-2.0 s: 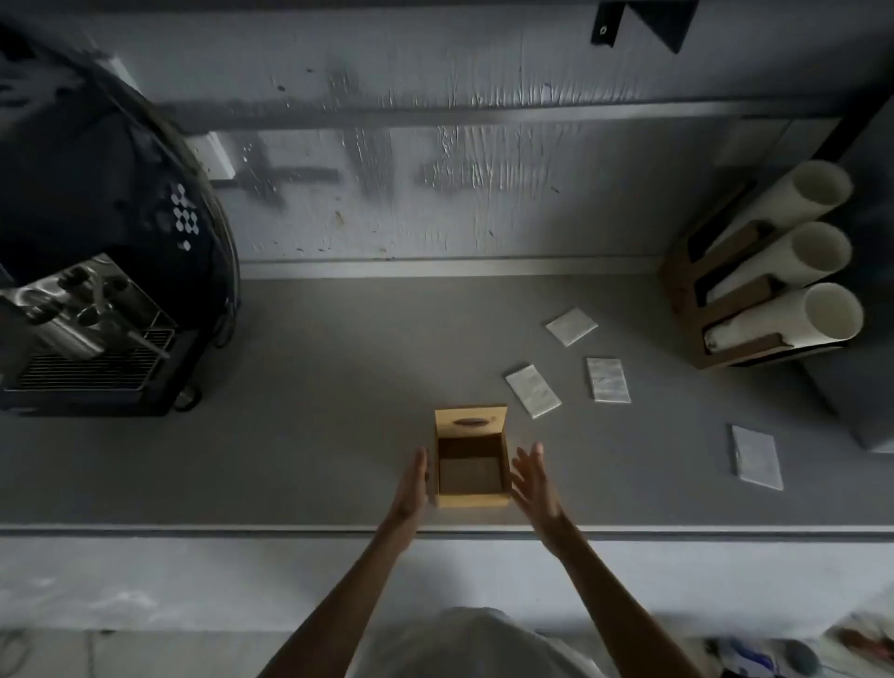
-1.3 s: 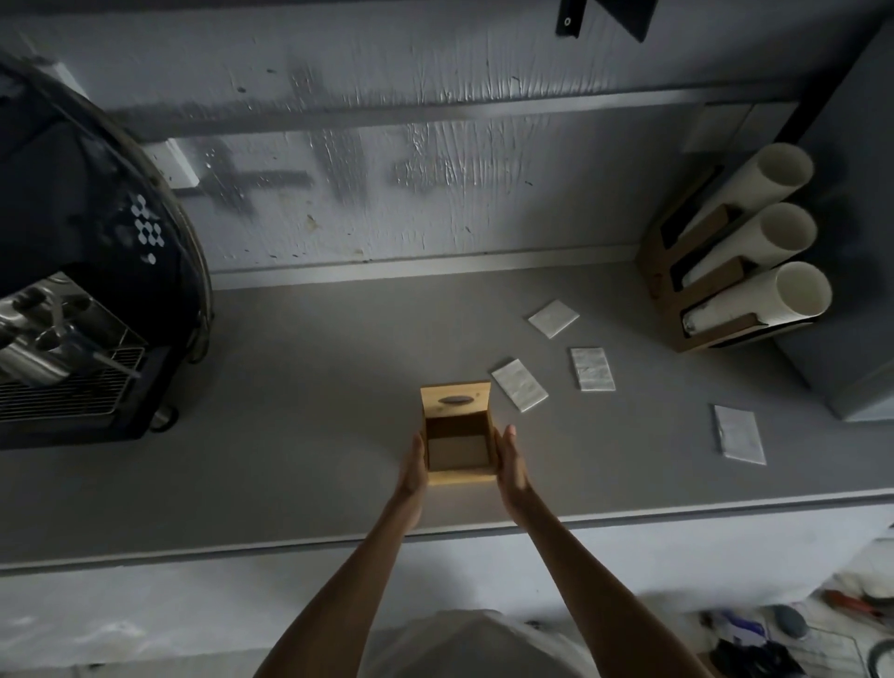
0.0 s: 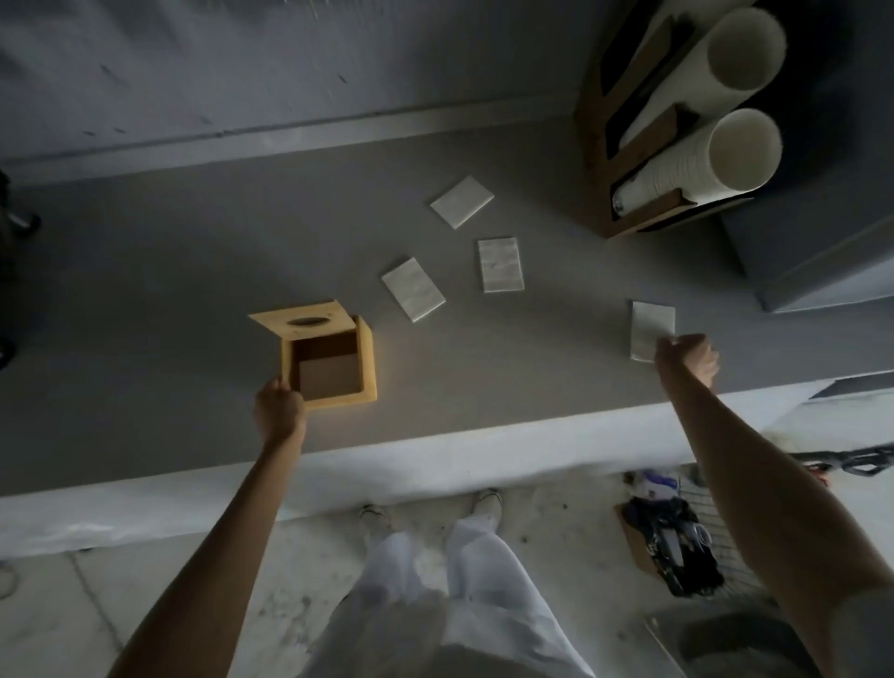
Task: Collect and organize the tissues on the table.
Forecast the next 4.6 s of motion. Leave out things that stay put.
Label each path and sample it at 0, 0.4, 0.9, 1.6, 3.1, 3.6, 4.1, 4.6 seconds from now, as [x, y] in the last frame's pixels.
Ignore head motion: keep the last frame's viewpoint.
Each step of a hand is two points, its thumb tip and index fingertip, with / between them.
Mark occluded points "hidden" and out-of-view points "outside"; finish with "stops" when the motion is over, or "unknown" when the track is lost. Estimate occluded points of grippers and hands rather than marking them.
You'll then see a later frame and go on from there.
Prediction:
folded white tissue: [652, 331] [590, 319] [486, 253] [473, 264] [425, 226] [393, 267] [391, 302] [388, 402]
left hand: [278, 391]/[287, 389] [282, 393]/[297, 393] [281, 390]/[299, 386] [281, 387]/[293, 396] [280, 389]/[291, 395] [280, 389]/[293, 399] [278, 386]/[290, 387] [296, 413]/[297, 410]
right hand: [664, 342]/[675, 346] [591, 328]/[598, 328] [511, 258]/[516, 258] [487, 270]/[506, 264] [453, 223]/[467, 222] [417, 284]/[425, 256] [426, 299]/[437, 274] [416, 413]/[430, 400]

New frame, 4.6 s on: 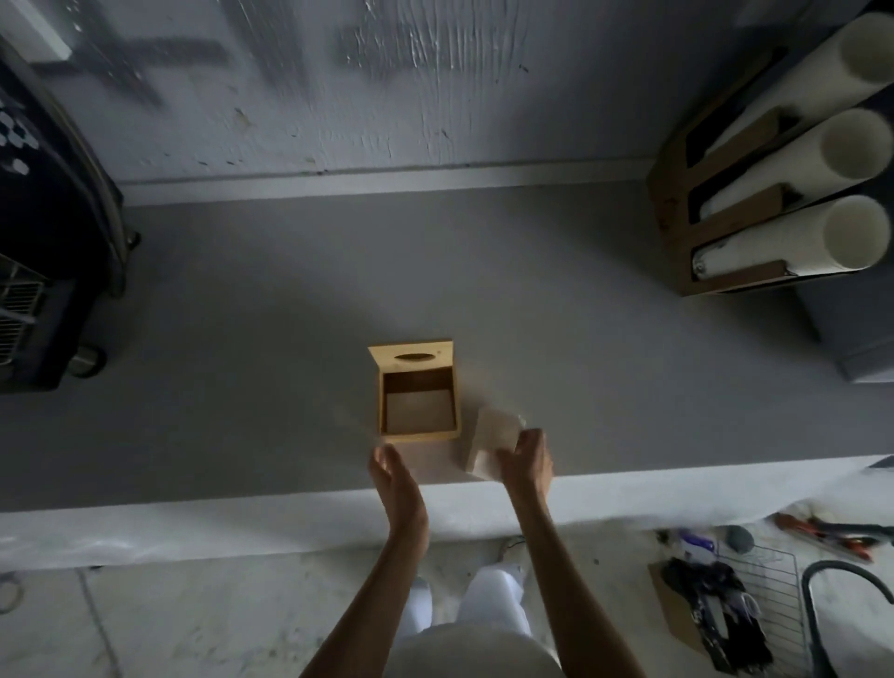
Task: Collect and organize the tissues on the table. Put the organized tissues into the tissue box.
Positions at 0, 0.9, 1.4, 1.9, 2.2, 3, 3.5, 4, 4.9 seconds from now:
folded white tissue: [493, 443] [548, 435] [545, 441] [537, 442] [540, 441] [537, 441] [535, 440] [537, 431] [545, 452]
left hand: [394, 446]/[386, 442] [546, 442]/[543, 430] [527, 449]/[532, 415] [510, 446]/[511, 425] [515, 450]/[514, 427] [530, 446]/[514, 414] [536, 435]/[514, 421] [510, 458]/[513, 408] [515, 447]/[510, 434]
right hand: [501, 455]/[515, 443] [561, 444]/[570, 433] [566, 463]/[562, 410] [565, 451]/[556, 436] [564, 456]/[563, 431] [555, 450]/[571, 417] [561, 450]/[568, 420] [559, 447]/[572, 419] [578, 454]/[577, 433]

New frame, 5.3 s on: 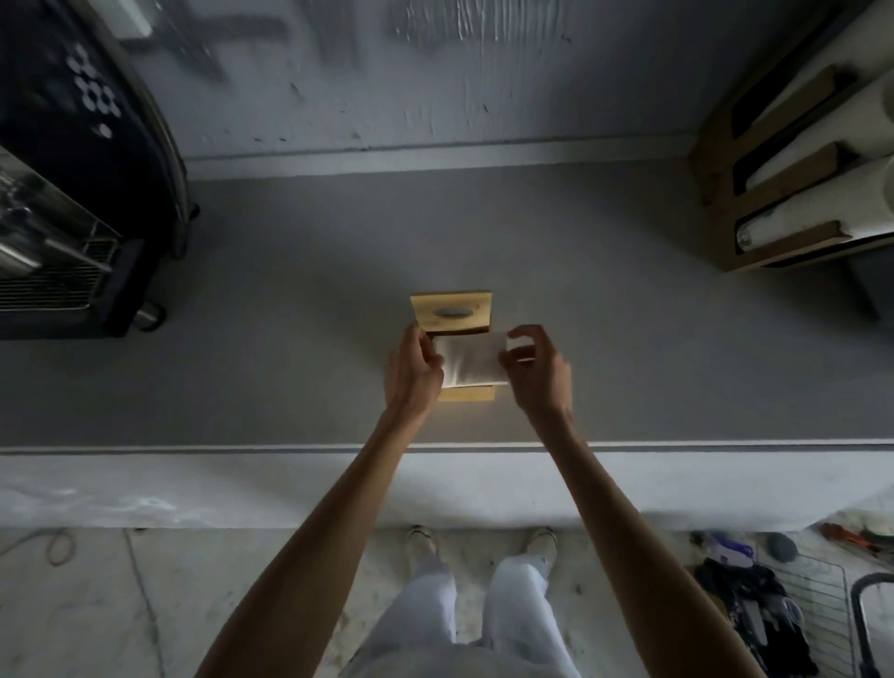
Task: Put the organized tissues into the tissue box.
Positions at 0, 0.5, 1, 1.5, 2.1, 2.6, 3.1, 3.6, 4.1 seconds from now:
folded white tissue: [471, 359] [453, 365] stops
left hand: [435, 356]/[431, 351] [435, 355]/[434, 345] [446, 402]/[435, 391] [437, 359]/[435, 348] [422, 363]/[426, 359] [432, 357]/[432, 358] [434, 357]/[429, 364] [428, 355]/[424, 328] [407, 340]/[411, 337]
right hand: [505, 355]/[510, 337] [475, 367]/[469, 356] [475, 370]/[476, 366] [478, 371]/[479, 356] [489, 366]/[486, 353] [430, 373]/[435, 362] [431, 380]/[440, 365] [468, 359]/[459, 338] [494, 342]/[477, 355]

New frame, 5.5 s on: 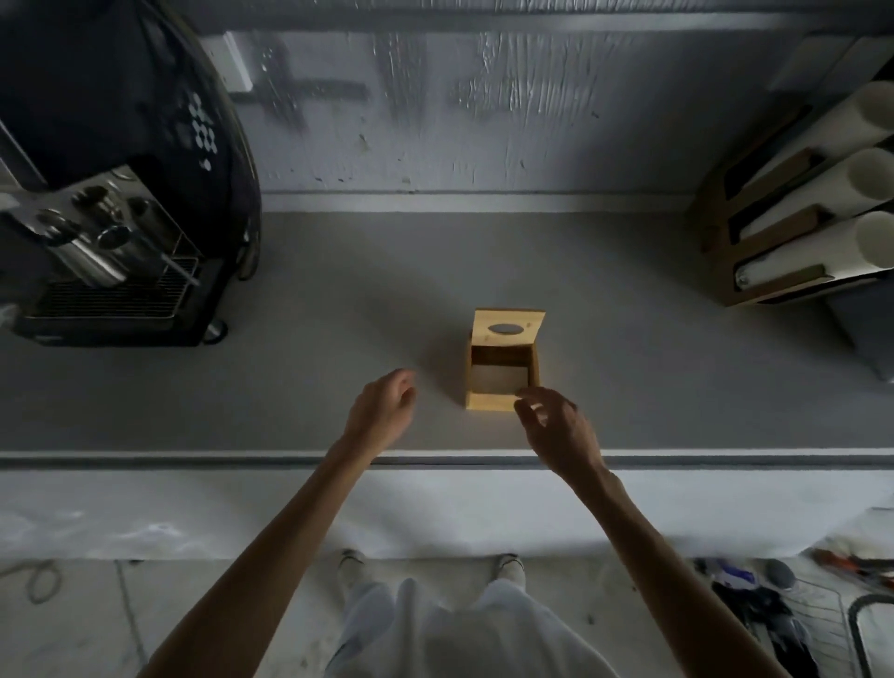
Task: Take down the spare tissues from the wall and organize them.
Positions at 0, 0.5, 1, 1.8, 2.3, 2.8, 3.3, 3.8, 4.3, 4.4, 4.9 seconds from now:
thick stack of white tissues: hidden outside outside outside outside outside outside outside [643, 247] [653, 269] [627, 400]
left hand: [412, 389]/[412, 377] [229, 114]/[221, 137] outside outside outside outside outside [268, 45]/outside [584, 266]/[598, 219] [610, 287]/[620, 250] [605, 408]/[615, 378]
right hand: [518, 401]/[515, 395] [253, 142]/[267, 128] unknown

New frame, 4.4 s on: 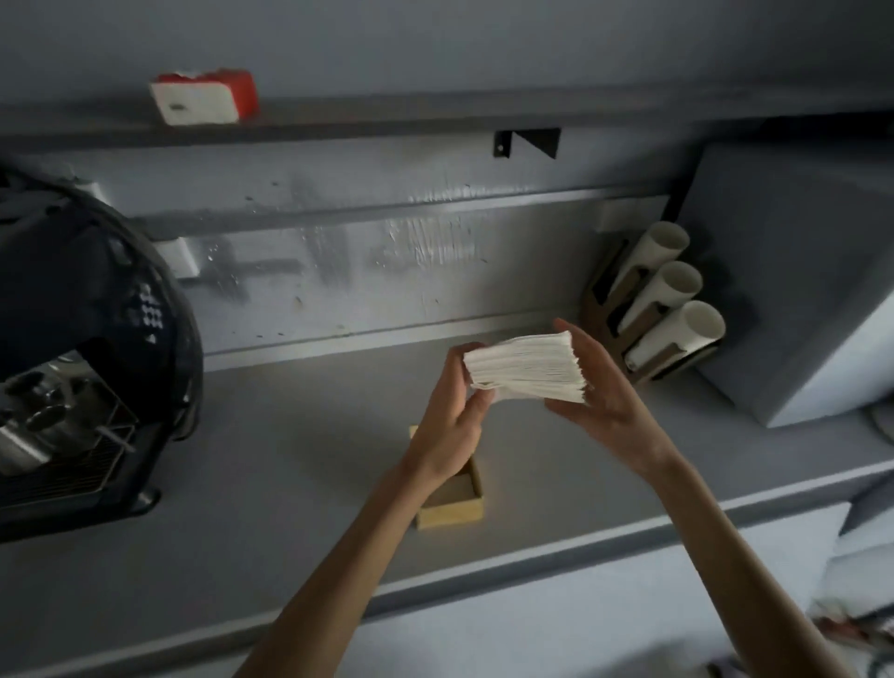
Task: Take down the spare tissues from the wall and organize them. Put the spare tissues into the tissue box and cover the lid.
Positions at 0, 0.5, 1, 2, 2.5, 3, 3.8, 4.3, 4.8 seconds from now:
thick stack of white tissues: [525, 368] [563, 487] [559, 500] [564, 498] [563, 496] [568, 507] [568, 515] [456, 478] [448, 480]
left hand: [494, 385]/[495, 358] [544, 498]/[546, 468] [543, 514]/[539, 475] [561, 516]/[543, 472] [560, 510]/[548, 475] [551, 510]/[552, 489] [553, 503]/[547, 511] [436, 478]/[438, 476] [427, 477]/[430, 480]
right hand: [542, 407]/[550, 337] [583, 494]/[581, 466] [577, 515]/[574, 473] [580, 512]/[586, 463] [588, 509]/[585, 469] [591, 515]/[590, 491] [593, 505]/[588, 507] [476, 464]/[479, 468] [470, 463]/[474, 465]

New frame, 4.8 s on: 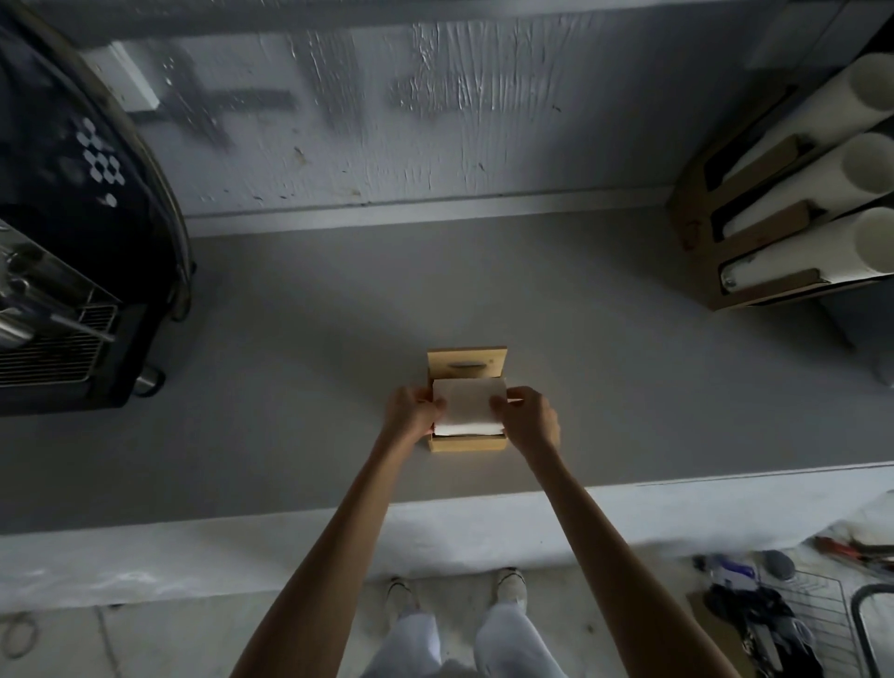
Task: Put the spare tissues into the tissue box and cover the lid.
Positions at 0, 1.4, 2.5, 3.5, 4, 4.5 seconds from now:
left hand: [443, 404]/[446, 407] [436, 402]/[424, 396] [462, 448]/[455, 389] [448, 443]/[447, 384] [450, 410]/[452, 405] [437, 416]/[437, 409]
right hand: [496, 396]/[501, 395] [488, 401]/[525, 372] [463, 403]/[463, 396] [461, 407]/[458, 398] [478, 417]/[480, 403] [499, 421]/[498, 397]

